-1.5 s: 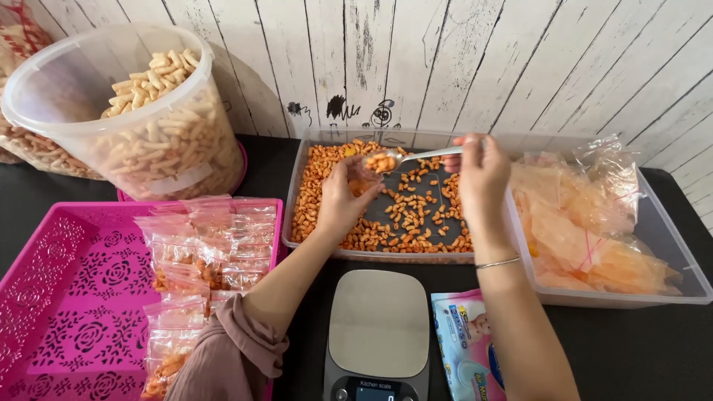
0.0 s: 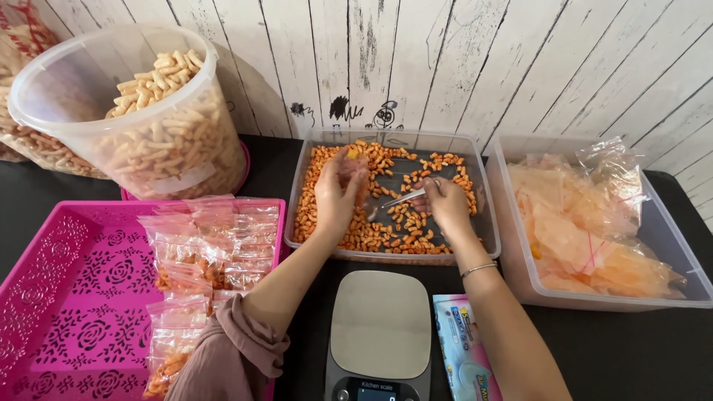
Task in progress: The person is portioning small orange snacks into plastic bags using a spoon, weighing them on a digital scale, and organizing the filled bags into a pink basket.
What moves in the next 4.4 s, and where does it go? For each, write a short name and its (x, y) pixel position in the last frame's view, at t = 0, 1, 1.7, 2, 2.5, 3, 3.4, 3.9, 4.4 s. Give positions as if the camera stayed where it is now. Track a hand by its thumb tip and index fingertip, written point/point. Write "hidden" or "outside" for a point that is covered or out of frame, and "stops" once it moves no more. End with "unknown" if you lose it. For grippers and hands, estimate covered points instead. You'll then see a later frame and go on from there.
metal spoon: (401, 199) (417, 161) (418, 195) (403, 209) stops
small clear zip bag: (355, 173) (367, 176) (369, 181) (371, 189) (386, 202) (383, 211) (391, 192) (396, 190) (397, 196)
left hand: (363, 171)/(345, 149) (387, 187)/(357, 155) (391, 190)/(366, 155) (391, 190)/(373, 174) (384, 186)/(378, 183) (392, 193)/(388, 188) (401, 207)/(386, 177) (398, 219)/(390, 189) (391, 204)/(385, 200)
right hand: (430, 180)/(418, 186) (460, 147)/(444, 153) (459, 179)/(451, 181) (421, 199)/(428, 194) (382, 218)/(388, 191) (381, 216)/(384, 202) (393, 200)/(394, 187) (390, 209)/(398, 184) (395, 199)/(397, 197)

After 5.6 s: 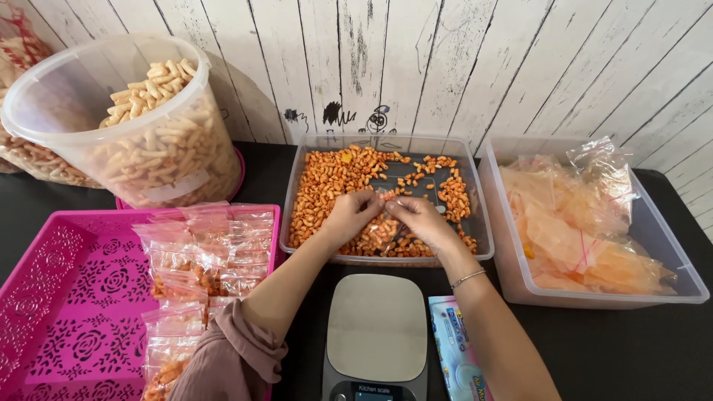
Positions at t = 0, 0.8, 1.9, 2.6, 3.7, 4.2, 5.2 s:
small clear zip bag: (383, 221) (381, 221) (388, 190) (386, 200) (387, 228) (376, 279) (375, 303)
left hand: (381, 205)/(379, 210) (382, 201)/(377, 206) (390, 215)/(379, 192) (377, 193)/(379, 193) (375, 218)/(368, 222) (362, 262)/(356, 275) (353, 253)/(349, 258)
right hand: (385, 205)/(384, 203) (389, 206)/(391, 213) (382, 213)/(393, 194) (395, 197)/(395, 191) (402, 220)/(402, 214) (395, 270)/(397, 268) (415, 259)/(420, 250)

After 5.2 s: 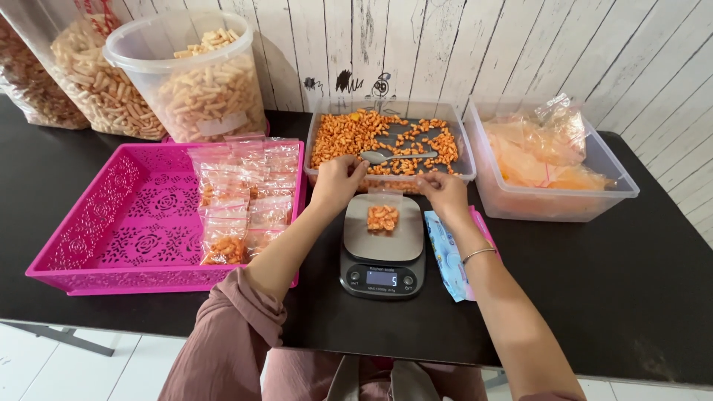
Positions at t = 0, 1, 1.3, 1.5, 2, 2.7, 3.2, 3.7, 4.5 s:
small clear zip bag: (382, 215) (382, 215) (384, 214) (384, 210) (396, 177) (349, 165) (227, 163) (192, 200) (206, 196)
left hand: (367, 165)/(362, 174) (367, 167)/(364, 174) (371, 170)/(367, 175) (378, 178)/(374, 167) (397, 166)/(396, 160) (344, 146)/(344, 147) (212, 141)/(211, 148) (172, 178)/(178, 185) (198, 230)/(190, 183)
right hand: (415, 181)/(419, 178) (406, 192)/(409, 188) (394, 197)/(401, 193) (396, 190)/(400, 186) (398, 165)/(402, 157) (415, 154)/(417, 153) (418, 154)/(422, 158) (423, 157)/(429, 167) (423, 159)/(426, 170)

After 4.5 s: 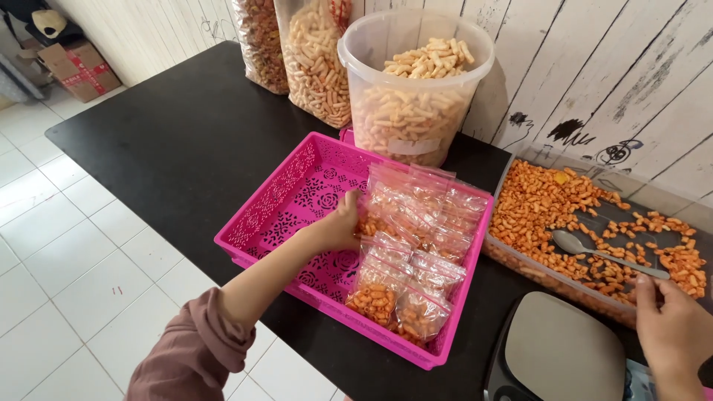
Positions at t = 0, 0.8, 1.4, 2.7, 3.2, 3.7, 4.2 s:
left hand: (350, 252)/(359, 198) (377, 224)/(360, 234) (383, 222)/(360, 233) (635, 278)/(608, 273) (644, 283)/(614, 282) (644, 285)/(621, 281) (647, 286)/(622, 284)
right hand: (643, 276)/(636, 287) (642, 274)/(636, 286) (642, 274)/(636, 285) (676, 294)/(673, 283) outside outside outside

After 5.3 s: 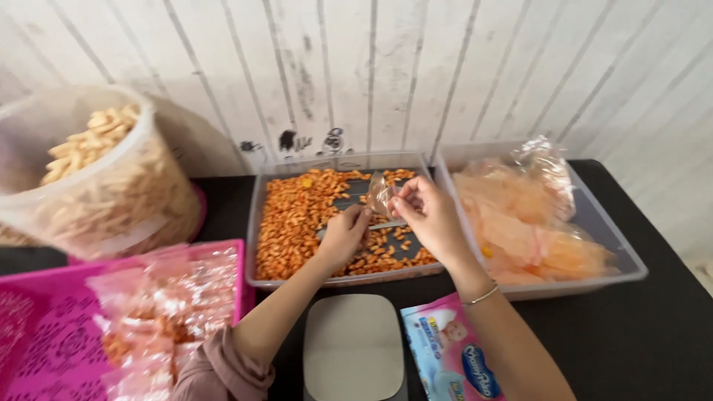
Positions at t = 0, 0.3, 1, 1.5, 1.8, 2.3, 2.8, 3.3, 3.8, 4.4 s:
small clear zip bag: (382, 195) (351, 211) (358, 212) (362, 222) (360, 222) (361, 200) (342, 213) (350, 215) (365, 224) (351, 213)
left hand: (370, 212)/(371, 226) (330, 196)/(340, 217) (347, 218)/(341, 200) (372, 239)/(363, 200) (364, 240)/(355, 200) (361, 216)/(356, 214) (362, 222)/(353, 224) (358, 221)/(355, 223) (374, 243)/(364, 222) (364, 226)/(347, 202)
right hand: (394, 200)/(400, 196) (363, 213)/(369, 209) (373, 208)/(379, 210) (362, 214)/(372, 217) (370, 208)/(364, 209) (357, 220)/(358, 212) (354, 232)/(354, 213) (366, 216)/(356, 211) (367, 221)/(369, 222) (396, 230)/(394, 227)

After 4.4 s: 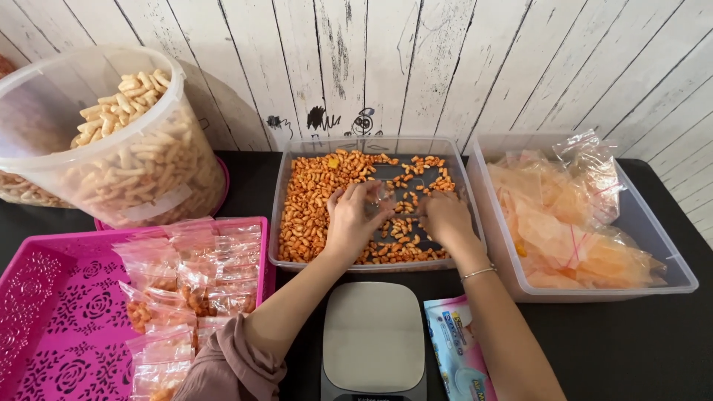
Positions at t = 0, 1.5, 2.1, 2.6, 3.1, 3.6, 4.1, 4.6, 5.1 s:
metal spoon: hidden (449, 180) (459, 185) (445, 179) (445, 192) (429, 206) (450, 181) (408, 188) (467, 166)
left hand: (392, 213)/(376, 187) (390, 209)/(373, 190) (390, 210)/(374, 190) (391, 212)/(377, 194) (389, 211)/(377, 192) (387, 206)/(367, 180) (385, 207)/(366, 186) (392, 210)/(373, 188) (367, 201)/(371, 177)
right hand: (421, 218)/(420, 216) (455, 178)/(451, 173) (462, 174)/(464, 181) (448, 178)/(454, 183) (443, 178)/(444, 195) (450, 188)/(435, 195) (493, 170)/(475, 171) (429, 180)/(417, 181) (487, 162)/(479, 160)

